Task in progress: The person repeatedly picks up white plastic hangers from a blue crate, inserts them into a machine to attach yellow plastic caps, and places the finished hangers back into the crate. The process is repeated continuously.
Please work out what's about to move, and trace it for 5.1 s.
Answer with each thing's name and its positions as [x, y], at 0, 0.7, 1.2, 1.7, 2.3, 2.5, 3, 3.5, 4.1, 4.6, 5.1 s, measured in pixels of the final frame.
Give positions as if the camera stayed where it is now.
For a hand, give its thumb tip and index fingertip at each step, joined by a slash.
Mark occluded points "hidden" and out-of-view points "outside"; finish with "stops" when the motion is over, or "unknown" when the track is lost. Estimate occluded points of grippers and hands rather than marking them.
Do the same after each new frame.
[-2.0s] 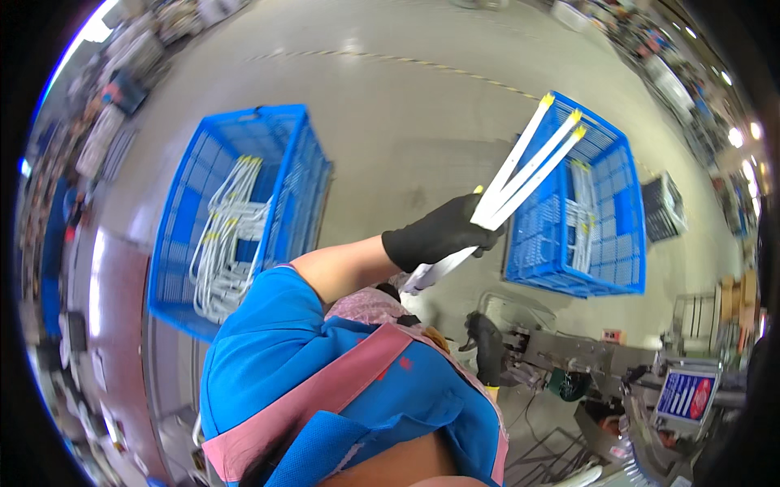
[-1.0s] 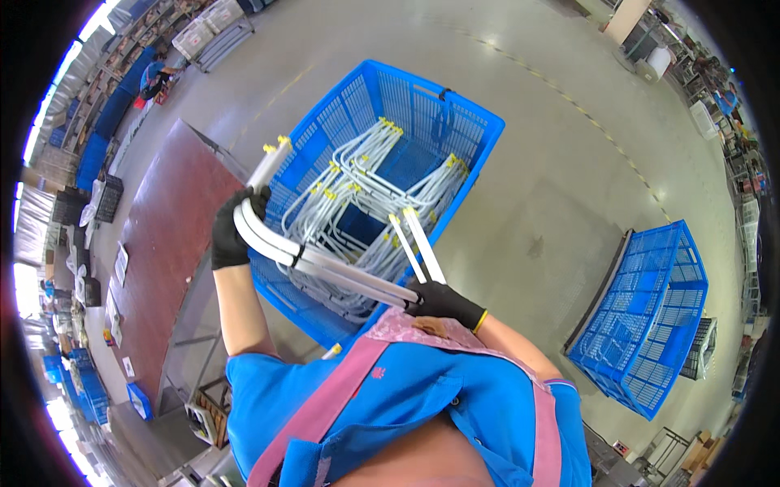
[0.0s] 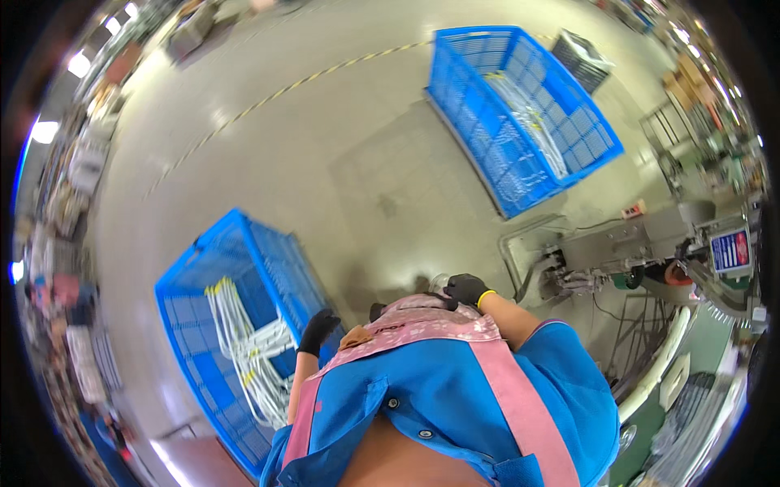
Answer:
bundle of white U-shaped hangers with yellow caps: hidden hidden hidden hidden [534, 203] [534, 202] [579, 131] [601, 89] [599, 102] [551, 155] [540, 206]
left hand: [333, 320]/[334, 316] [438, 194]/[435, 187] [511, 132]/[511, 131] [506, 179]/[489, 167] [532, 215]/[525, 211] [534, 215]/[529, 215] [578, 134]/[577, 143] [598, 90]/[599, 103] [567, 83]/[576, 110] [493, 157]/[505, 174] [399, 206]/[427, 213]
right hand: [445, 294]/[450, 290] [521, 225]/[517, 229] [565, 197]/[574, 210] [573, 189]/[574, 200] [572, 189]/[577, 199] [572, 189]/[577, 198] [571, 188]/[575, 199] [573, 175]/[578, 185] [623, 147]/[605, 129] [579, 151]/[557, 139] [635, 240]/[617, 193]

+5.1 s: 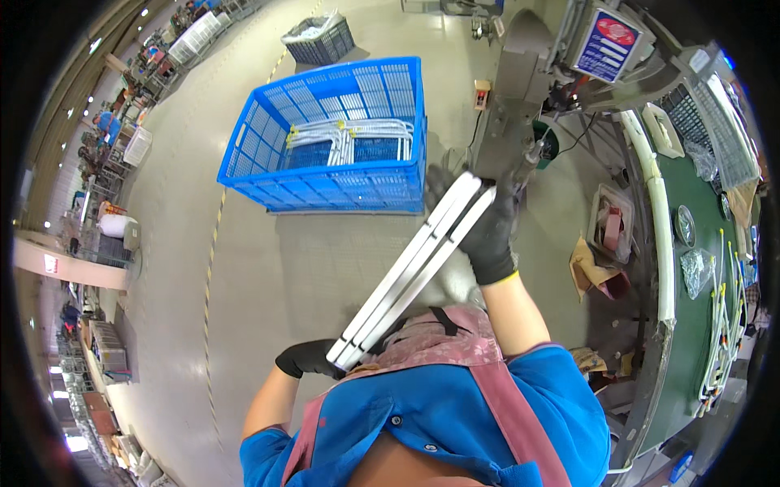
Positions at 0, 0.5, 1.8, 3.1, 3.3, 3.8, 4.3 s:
bundle of white U-shaped hangers with yellow caps: [412, 268] [513, 249] [515, 236] [501, 233] [500, 237] stops
left hand: [345, 381]/[364, 354] [468, 257]/[479, 270] [467, 309]/[473, 287] [464, 293]/[473, 282] [464, 293]/[473, 283] [461, 296]/[465, 282] [459, 286]/[467, 270]
right hand: [512, 176]/[448, 165] [484, 278]/[470, 288] [550, 134]/[547, 127] [534, 131]/[536, 130] [532, 127]/[528, 132] [527, 137]/[524, 139] [556, 172]/[555, 169]

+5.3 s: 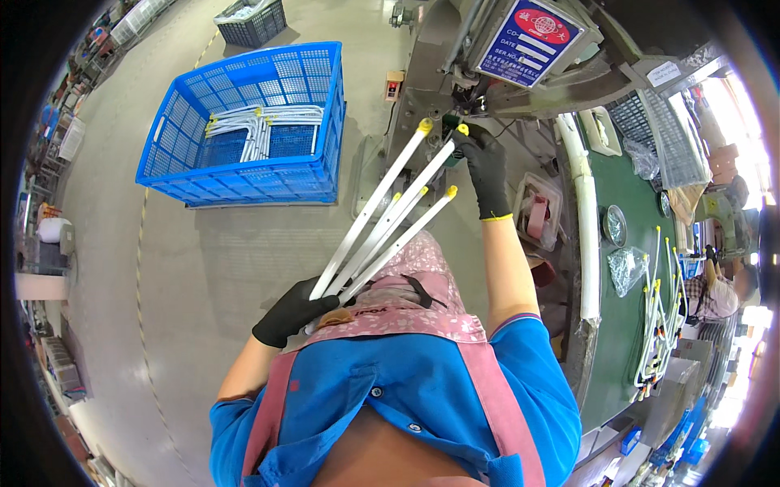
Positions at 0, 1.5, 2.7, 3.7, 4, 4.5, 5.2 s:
bundle of white U-shaped hangers with yellow caps: [380, 234] [374, 230] [376, 220] [364, 225] [361, 232] [361, 236] [353, 237]
left hand: [340, 301]/[345, 287] [332, 286]/[343, 282] [336, 299]/[340, 284] [326, 294]/[333, 281] [324, 291]/[332, 279] [333, 290]/[338, 280] [325, 281]/[335, 274]
right hand: [459, 137]/[461, 127] [439, 135]/[442, 122] [458, 142]/[459, 134] [437, 125]/[435, 128] stops

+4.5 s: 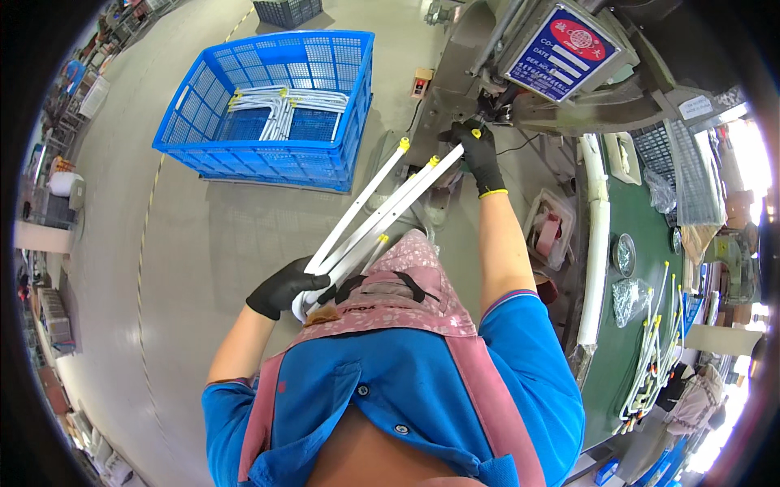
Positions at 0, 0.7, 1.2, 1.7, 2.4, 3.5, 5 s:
bundle of white U-shaped hangers with yellow caps: [368, 229] [360, 229] [362, 234] [368, 233] [368, 221] [463, 169] [482, 215]
left hand: [331, 280]/[338, 270] [325, 270]/[336, 264] [336, 273]/[339, 270] [328, 274]/[336, 274] [331, 278]/[338, 268] [445, 158]/[436, 92] [432, 241]/[444, 224]
right hand: [456, 126]/[453, 132] [455, 127]/[455, 131] [458, 118]/[457, 124] [449, 131]/[452, 135] [462, 158]/[456, 160] [495, 259]/[448, 263] [407, 255]/[389, 247]

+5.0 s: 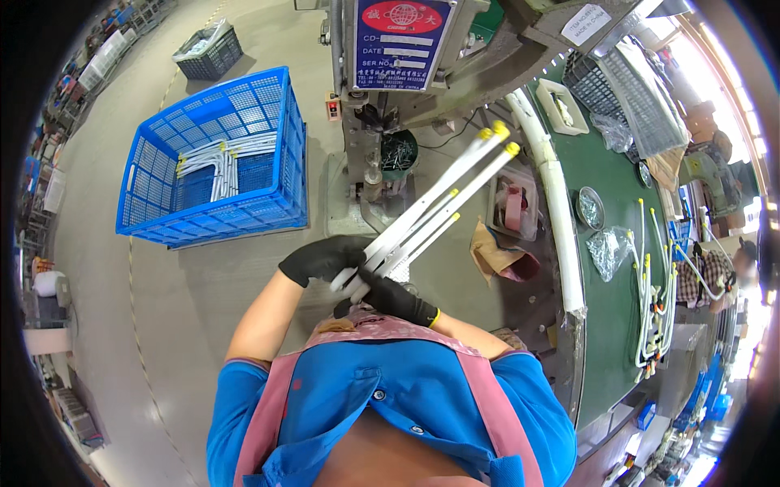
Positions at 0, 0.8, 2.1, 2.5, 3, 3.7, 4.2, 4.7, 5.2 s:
bundle of white U-shaped hangers with yellow caps: [414, 222] [331, 252] [339, 258] [335, 250] [337, 256] [342, 256] [338, 274] [344, 259] [348, 258]
left hand: [369, 263]/[381, 241] [305, 305]/[317, 288] [301, 306]/[319, 300] [301, 303]/[312, 298] [307, 308]/[313, 297] [312, 312]/[318, 298] [309, 316]/[322, 312] [316, 318]/[324, 307] [315, 316]/[323, 304]
right hand: [352, 281]/[335, 278] [409, 178]/[422, 161] [390, 150]/[387, 139] [375, 146]/[371, 142] [363, 155]/[363, 148] [369, 149]/[369, 143] [367, 153]/[370, 152] [385, 164]/[396, 153] [405, 172]/[408, 168]

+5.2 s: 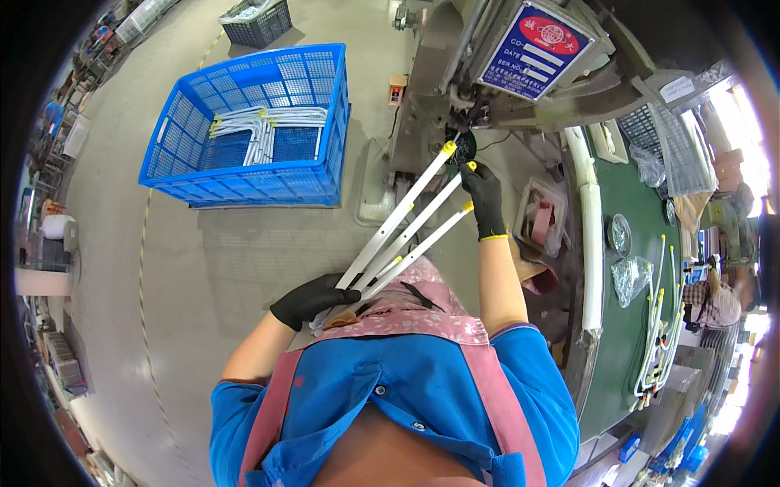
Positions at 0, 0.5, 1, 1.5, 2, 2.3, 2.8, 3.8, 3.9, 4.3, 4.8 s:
bundle of white U-shaped hangers with yellow caps: [397, 243] [390, 238] [377, 235] [376, 239] [381, 239] [382, 233] [367, 223] [361, 227] [360, 227] [366, 226] [365, 222]
left hand: [360, 296]/[365, 285] [355, 291]/[363, 284] [345, 288]/[354, 286] [341, 308]/[347, 298] [342, 301]/[352, 291] [342, 299]/[352, 293] [333, 296]/[343, 279] [324, 295]/[336, 281] [327, 295]/[337, 278] [329, 297]/[334, 280] [344, 292]/[352, 278]
right hand: [463, 169]/[464, 165] [468, 160]/[470, 155] [451, 140]/[456, 129] [448, 142]/[453, 140] [444, 181]/[440, 174] [455, 164]/[454, 162] [452, 133]/[454, 124] [446, 141]/[449, 141] [445, 143]/[448, 142] [447, 169]/[445, 165] [442, 199]/[435, 202]

